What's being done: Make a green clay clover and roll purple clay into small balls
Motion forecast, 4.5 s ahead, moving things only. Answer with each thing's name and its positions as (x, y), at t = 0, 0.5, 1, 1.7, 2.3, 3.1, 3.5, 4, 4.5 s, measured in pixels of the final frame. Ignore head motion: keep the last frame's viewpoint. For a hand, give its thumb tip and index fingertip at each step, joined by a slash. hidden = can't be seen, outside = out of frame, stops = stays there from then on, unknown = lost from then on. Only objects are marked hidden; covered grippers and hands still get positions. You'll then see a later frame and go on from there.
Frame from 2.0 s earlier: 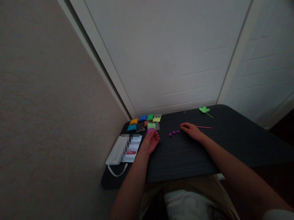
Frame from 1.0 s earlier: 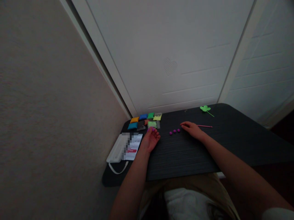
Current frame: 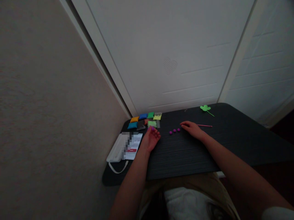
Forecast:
small purple clay ball: (153, 128) (157, 127) (153, 128) (155, 128) (157, 128) (156, 130) (158, 129) (183, 141) (183, 153)
left hand: (152, 128)/(155, 129) (156, 130)/(157, 126) (155, 129)/(155, 129) (154, 128)/(156, 128) (156, 130)/(158, 127) (155, 128)/(159, 131) (158, 131)/(159, 127) (184, 148)/(182, 127) (186, 159)/(192, 151)

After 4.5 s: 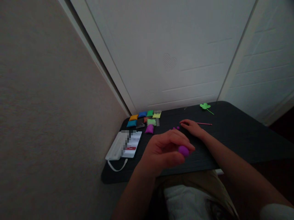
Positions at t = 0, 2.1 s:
small purple clay ball: (183, 151) (177, 157)
left hand: (186, 158)/(192, 149) (163, 131)/(167, 121)

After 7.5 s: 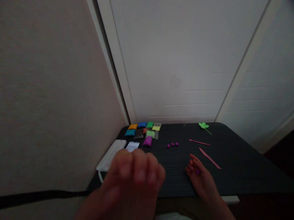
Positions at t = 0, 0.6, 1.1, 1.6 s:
small purple clay ball: (198, 172) (195, 173) (186, 173) (174, 173)
left hand: (126, 167)/(133, 162) (160, 158)/(159, 167) (165, 144)/(173, 141) (161, 145)/(166, 138)
right hand: (193, 161)/(191, 156) (193, 162)/(191, 157) (165, 177)/(163, 149) (193, 174)/(181, 142)

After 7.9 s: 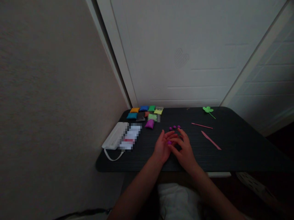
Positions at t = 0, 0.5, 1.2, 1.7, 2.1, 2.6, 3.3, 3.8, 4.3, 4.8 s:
small purple clay ball: (170, 143) (174, 143) (175, 143) (175, 142) (175, 142) (171, 135) (168, 128) stops
left hand: (165, 132)/(174, 133) (171, 141)/(173, 137) (173, 142)/(173, 137) (172, 142)/(172, 136) (171, 140)/(172, 136) (166, 128)/(165, 125) (168, 129)/(169, 123) (168, 130)/(169, 126) stops

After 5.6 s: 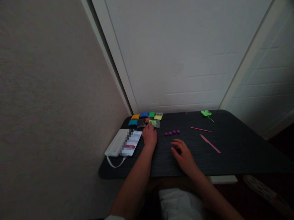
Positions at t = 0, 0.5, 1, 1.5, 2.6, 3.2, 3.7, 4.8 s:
bag of purple clay: (155, 131) (159, 133) (168, 147) (168, 147) (166, 147) (163, 146) (166, 148) (165, 148)
left hand: (155, 130)/(151, 122) (159, 139)/(157, 128) (165, 154)/(169, 145) (162, 153)/(166, 143) (165, 154)/(167, 157) (161, 155)/(163, 158) (164, 154)/(165, 158) (165, 154)/(164, 160)
right hand: (174, 149)/(171, 144) (179, 145)/(175, 140) (176, 146)/(173, 146) (173, 150)/(173, 154) (169, 156)/(169, 160) (167, 155)/(166, 158) (165, 157)/(164, 162) (170, 153)/(171, 157)

